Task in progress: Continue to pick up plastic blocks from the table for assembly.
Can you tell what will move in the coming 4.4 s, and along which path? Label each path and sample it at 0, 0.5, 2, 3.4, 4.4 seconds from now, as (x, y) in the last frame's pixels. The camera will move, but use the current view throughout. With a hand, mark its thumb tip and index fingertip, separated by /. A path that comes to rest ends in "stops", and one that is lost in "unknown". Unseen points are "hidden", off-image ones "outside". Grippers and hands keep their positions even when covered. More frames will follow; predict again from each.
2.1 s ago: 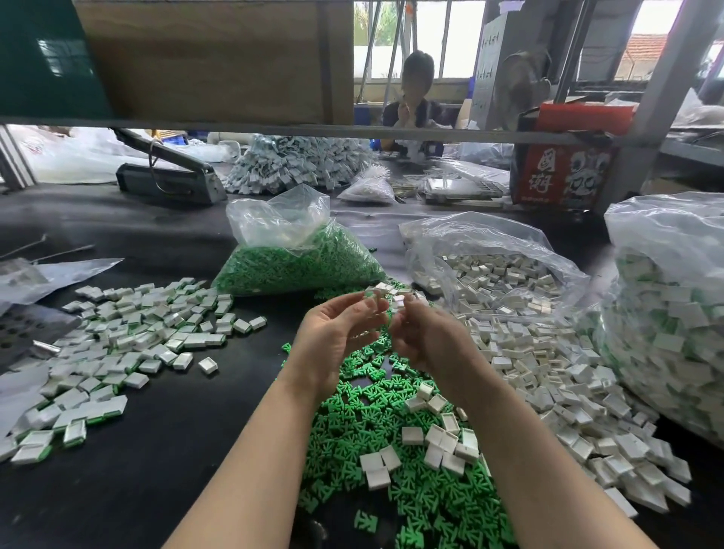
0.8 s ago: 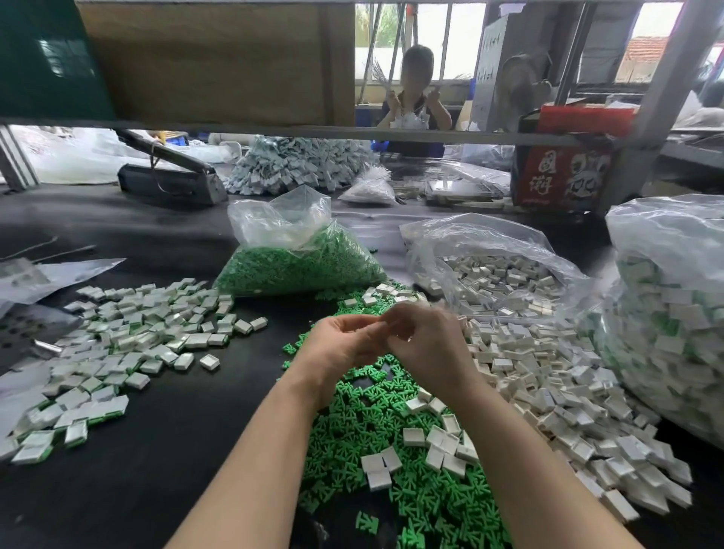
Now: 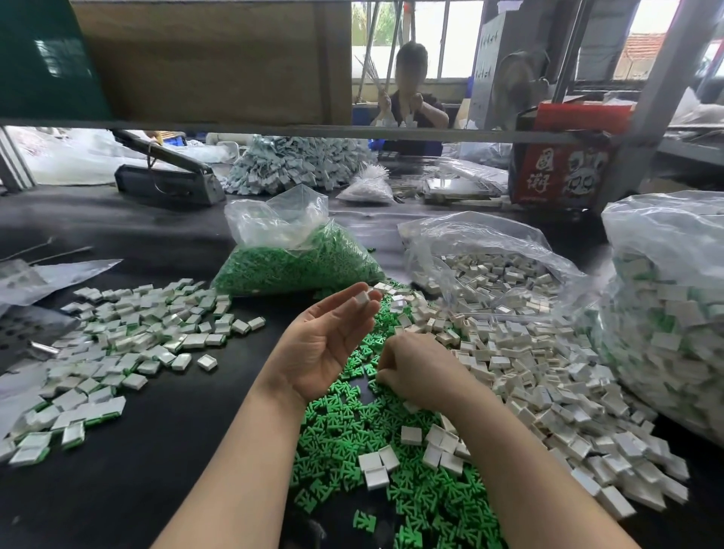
white plastic block shell: (362, 298) (360, 294) (380, 307) hidden hidden
small green plastic insert: hidden hidden (390, 299) (388, 319) hidden
left hand: (355, 305)/(369, 288) (347, 297)/(358, 294) (388, 310)/(386, 310) (383, 320)/(383, 346) (388, 326)/(392, 348)
right hand: (375, 371)/(380, 370) (374, 363)/(380, 360) (396, 302)/(396, 295) (393, 316)/(394, 341) (392, 322)/(398, 349)

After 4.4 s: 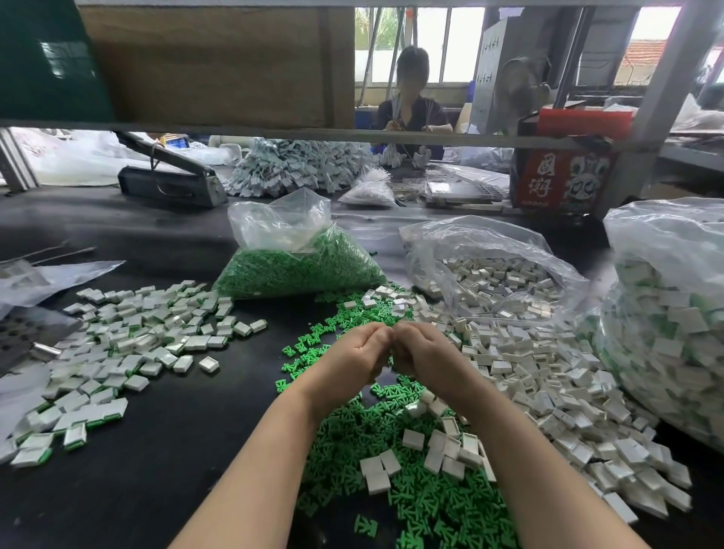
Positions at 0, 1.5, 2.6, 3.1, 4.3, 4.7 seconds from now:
left hand: (390, 330)/(394, 352) (386, 340)/(402, 361) (391, 343)/(405, 361) (390, 332)/(388, 356) (389, 332)/(380, 356) (388, 333)/(381, 359)
right hand: (394, 326)/(400, 353) (391, 329)/(392, 367) (392, 333)/(396, 368) (395, 324)/(403, 353) (399, 319)/(411, 348) (397, 319)/(409, 347)

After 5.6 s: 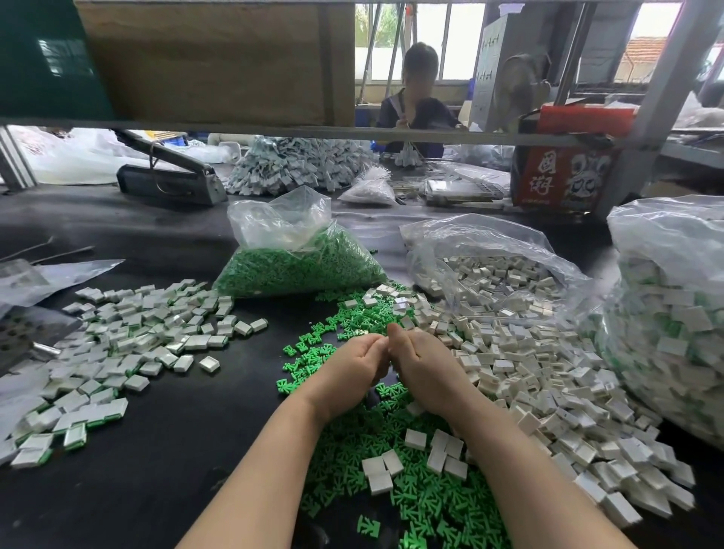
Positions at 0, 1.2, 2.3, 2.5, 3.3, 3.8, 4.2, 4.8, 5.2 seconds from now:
left hand: (390, 339)/(393, 365) (400, 338)/(415, 354) (381, 326)/(386, 350) (386, 329)/(387, 351) (391, 337)/(390, 359) (386, 336)/(398, 355) (390, 335)/(396, 354) (394, 338)/(398, 360) (386, 335)/(404, 349)
right hand: (386, 323)/(391, 369) (395, 326)/(397, 368) (398, 322)/(393, 323) (395, 319)/(395, 328) (393, 331)/(400, 349) (385, 328)/(387, 360) (391, 328)/(392, 366) (394, 329)/(397, 366) (391, 329)/(391, 357)

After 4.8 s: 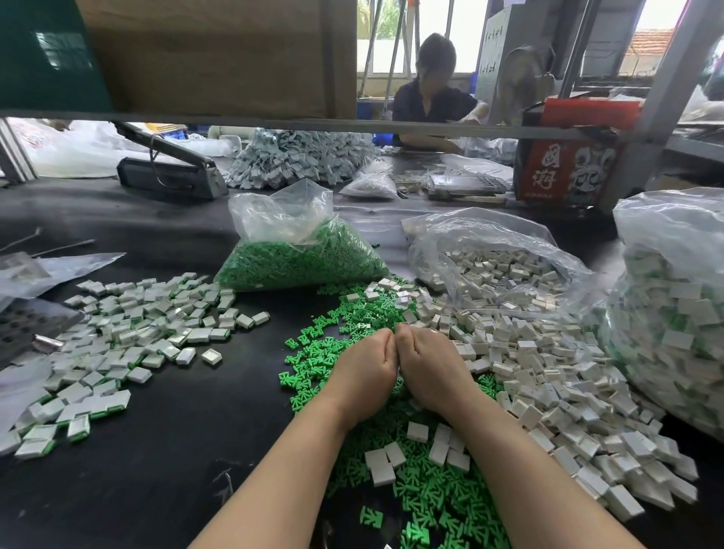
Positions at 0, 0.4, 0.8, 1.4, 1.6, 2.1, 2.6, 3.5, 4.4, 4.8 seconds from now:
white plastic block shell: hidden hidden hidden hidden hidden hidden hidden (392, 343) (384, 501) (384, 501)
left hand: (397, 330)/(401, 353) (389, 327)/(406, 342) (391, 330)/(408, 343) (394, 330)/(408, 352) (397, 331)/(409, 352) (395, 324)/(402, 343) (393, 324)/(387, 344) (407, 348)/(370, 364) (352, 304)/(360, 334) (381, 338)/(382, 332)
right hand: (397, 321)/(400, 359) (394, 322)/(394, 350) (394, 322)/(391, 359) (395, 321)/(394, 362) (396, 322)/(397, 362) (405, 315)/(405, 341) (398, 319)/(413, 347) (391, 333)/(393, 356) (421, 353)/(419, 348) (442, 343)/(431, 335)

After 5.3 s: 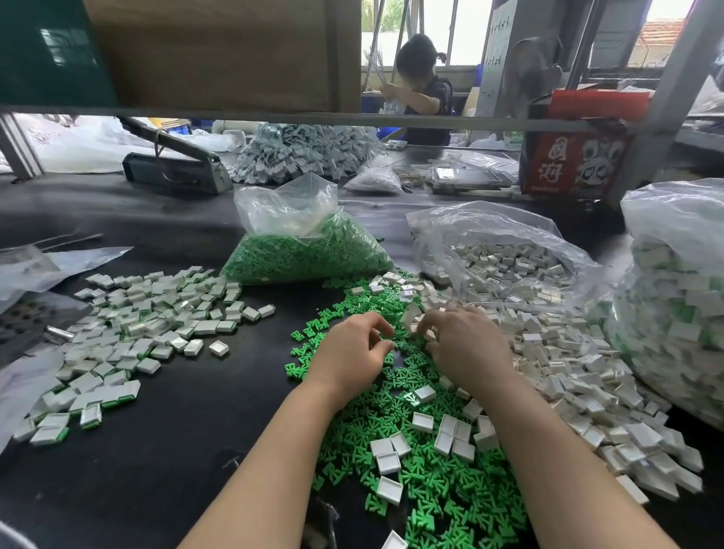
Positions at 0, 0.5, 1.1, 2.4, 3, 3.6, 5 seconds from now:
white plastic block shell: hidden (389, 320) (376, 300) (385, 304) (390, 309) (392, 310) hidden
left hand: (390, 338)/(392, 334) (389, 310)/(388, 313) (388, 308)/(385, 297) (391, 305)/(387, 306) (395, 310)/(392, 310) (394, 312)/(389, 309) (401, 323)/(410, 349)
right hand: (427, 335)/(412, 322) (395, 328)/(395, 318) (379, 360)/(377, 340) (408, 303)/(403, 295) (406, 303)/(405, 297) (398, 305)/(392, 321) (401, 313)/(405, 354)

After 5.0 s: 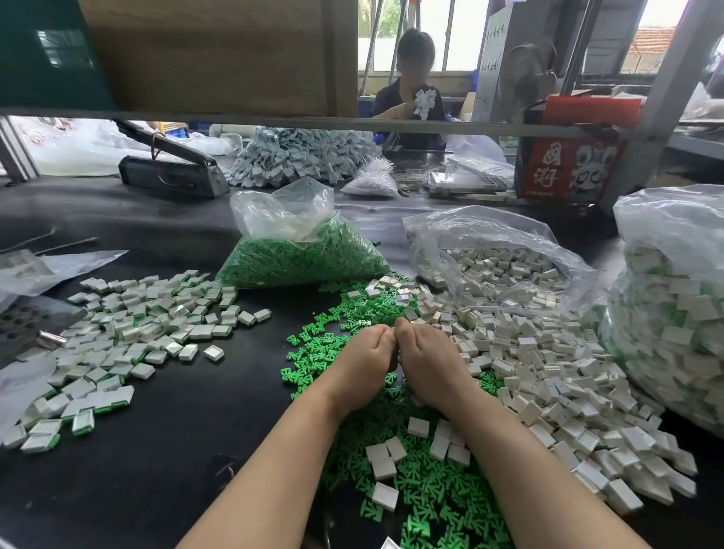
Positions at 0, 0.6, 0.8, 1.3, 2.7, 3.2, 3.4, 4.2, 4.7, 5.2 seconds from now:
left hand: (396, 326)/(405, 353) (394, 328)/(403, 350) (397, 325)/(397, 349) (387, 326)/(378, 349) (385, 327)/(372, 352) (384, 334)/(379, 354) (388, 332)/(397, 359) (393, 330)/(396, 354) (397, 333)/(412, 358) (385, 318)/(393, 350)
right hand: (396, 316)/(400, 358) (398, 316)/(402, 352) (395, 322)/(404, 346) (399, 319)/(412, 343) (392, 318)/(407, 349) (390, 319)/(398, 360) (385, 317)/(398, 364) (392, 318)/(397, 364) (393, 322)/(402, 365) (398, 313)/(402, 352)

